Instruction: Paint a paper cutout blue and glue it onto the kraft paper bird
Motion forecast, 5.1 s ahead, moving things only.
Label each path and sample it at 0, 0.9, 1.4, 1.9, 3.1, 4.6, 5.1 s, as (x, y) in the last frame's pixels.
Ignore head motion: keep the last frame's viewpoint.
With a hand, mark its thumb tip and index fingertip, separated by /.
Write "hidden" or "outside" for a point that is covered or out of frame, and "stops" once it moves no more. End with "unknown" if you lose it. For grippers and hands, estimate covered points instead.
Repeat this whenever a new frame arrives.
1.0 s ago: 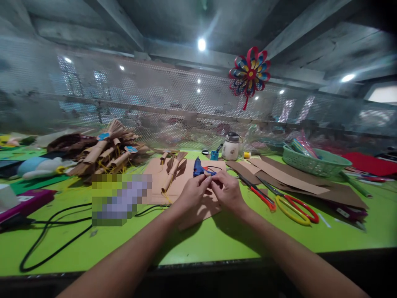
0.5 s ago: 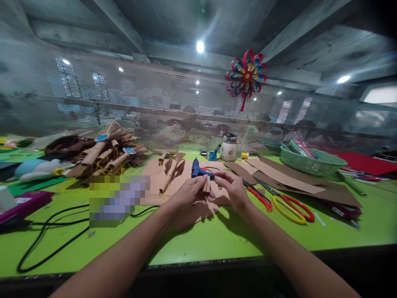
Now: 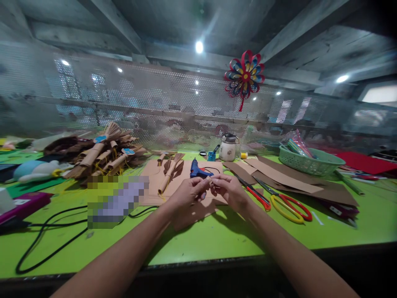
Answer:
left hand: (212, 180)/(207, 193) (214, 185)/(211, 198) (210, 182)/(209, 193) (215, 189)/(214, 187) (209, 191)/(212, 186) (212, 187)/(206, 193) (210, 187)/(205, 191)
right hand: (211, 181)/(209, 183) (211, 179)/(209, 185) (211, 178)/(208, 185) (210, 184)/(209, 181) (212, 188)/(211, 185) stops

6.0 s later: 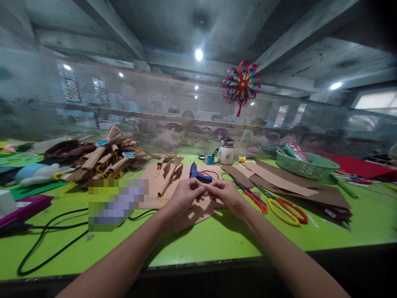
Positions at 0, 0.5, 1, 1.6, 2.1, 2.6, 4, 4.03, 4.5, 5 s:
small kraft paper cutout: (206, 188) (206, 190) (206, 189) (205, 186) (205, 186) (203, 185) (208, 182) (208, 183) (196, 178) (202, 183)
left hand: (210, 188)/(205, 192) (208, 187)/(204, 194) (208, 186)/(205, 193) (208, 188)/(205, 194) (204, 183)/(201, 186) (206, 183)/(201, 189) (207, 183)/(204, 183) (207, 182)/(204, 183) (196, 177)/(194, 180) (203, 180)/(199, 183)
right hand: (206, 187)/(207, 192) (206, 189)/(208, 196) (207, 188)/(208, 194) (206, 188)/(209, 193) (206, 185)/(209, 191) (201, 189)/(204, 196) (209, 182)/(209, 190) (209, 182)/(209, 191) (261, 220)/(252, 234) (288, 247)/(283, 248)

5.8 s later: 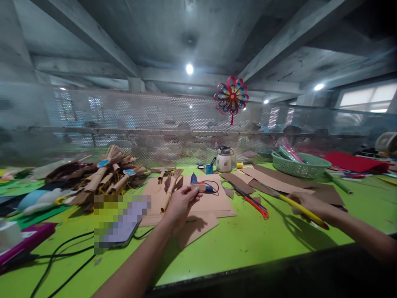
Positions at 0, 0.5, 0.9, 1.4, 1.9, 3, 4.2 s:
small kraft paper cutout: (200, 188) (199, 182) (198, 177) (199, 181) (198, 182) (197, 183) (192, 183)
scissors with yellow and red handles: (292, 203) (234, 207) (216, 203) (215, 209) (215, 211) stops
right hand: (292, 209)/(286, 207) (223, 210)/(223, 200) (206, 203)/(204, 198) (207, 208)/(205, 201) (205, 210)/(204, 203) (209, 209)/(205, 205) (208, 211)/(207, 211)

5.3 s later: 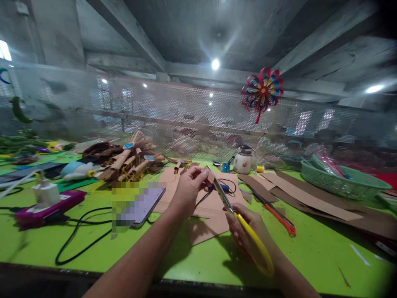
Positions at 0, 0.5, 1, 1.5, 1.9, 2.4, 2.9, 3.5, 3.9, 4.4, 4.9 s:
small kraft paper cutout: (210, 175) (214, 178) (217, 182) (218, 180) (217, 180) (216, 179) (214, 180) (212, 183) (212, 184) (213, 182) (217, 185)
scissors with yellow and red handles: (236, 215) (240, 212) (238, 212) (238, 212) (239, 213) (239, 213) (240, 214) (242, 215) (243, 213) (256, 208) (279, 215)
left hand: (213, 171)/(208, 175) (219, 176)/(215, 179) (223, 181)/(219, 183) (223, 181)/(219, 183) (220, 181)/(217, 182) (219, 181)/(215, 183) (219, 182)/(212, 184) (216, 182)/(210, 186) (216, 183)/(210, 186) (217, 183)/(214, 176) (220, 187)/(218, 178)
right hand: (226, 213)/(224, 214) (230, 211)/(227, 202) (229, 213)/(225, 206) (231, 211)/(226, 205) (230, 212)/(226, 206) (231, 213)/(226, 208) (233, 212)/(227, 210) (232, 216)/(228, 212) (232, 210)/(231, 209) (257, 206)/(255, 196) unknown

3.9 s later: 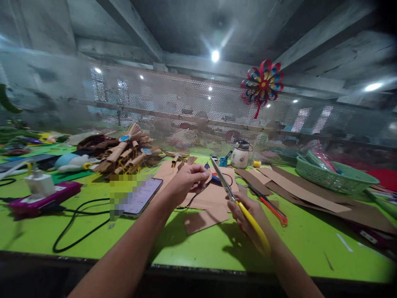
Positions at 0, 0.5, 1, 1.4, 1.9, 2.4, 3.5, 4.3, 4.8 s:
small kraft paper cutout: (208, 177) (210, 175) (213, 178) (218, 184) (223, 193) (225, 193) (221, 192) (221, 194) (225, 192)
scissors with yellow and red handles: (238, 204) (250, 199) (271, 206) (293, 213) stops
left hand: (212, 175)/(206, 179) (214, 176)/(211, 169) (216, 180)/(214, 171) (221, 185)/(219, 171) (227, 193)/(226, 180) (228, 195)/(231, 187) (224, 191)/(218, 190) (219, 188)/(221, 187) (229, 195)/(223, 200)
right hand: (227, 202)/(226, 201) (252, 198)/(250, 190) unknown

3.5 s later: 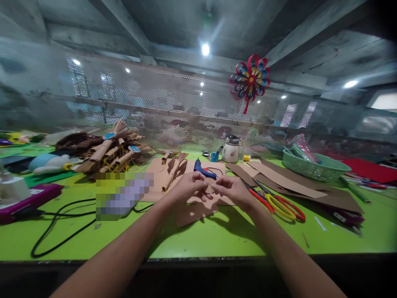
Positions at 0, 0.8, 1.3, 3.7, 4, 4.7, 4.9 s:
small kraft paper cutout: (210, 186) (209, 188) (214, 186) hidden hidden (213, 204) (215, 205)
small jar of blue paint: (214, 156) (214, 156) (214, 156) hidden (217, 148) (228, 186) (236, 185)
dark-handled paintbrush: (219, 149) (219, 149) (219, 149) hidden (221, 138) (236, 171) (242, 171)
left hand: (213, 185)/(207, 185) (208, 182)/(210, 182) (217, 189)/(211, 194) (206, 215)/(209, 219) (202, 214)/(206, 219) (215, 220)/(213, 218) (222, 225)/(216, 220)

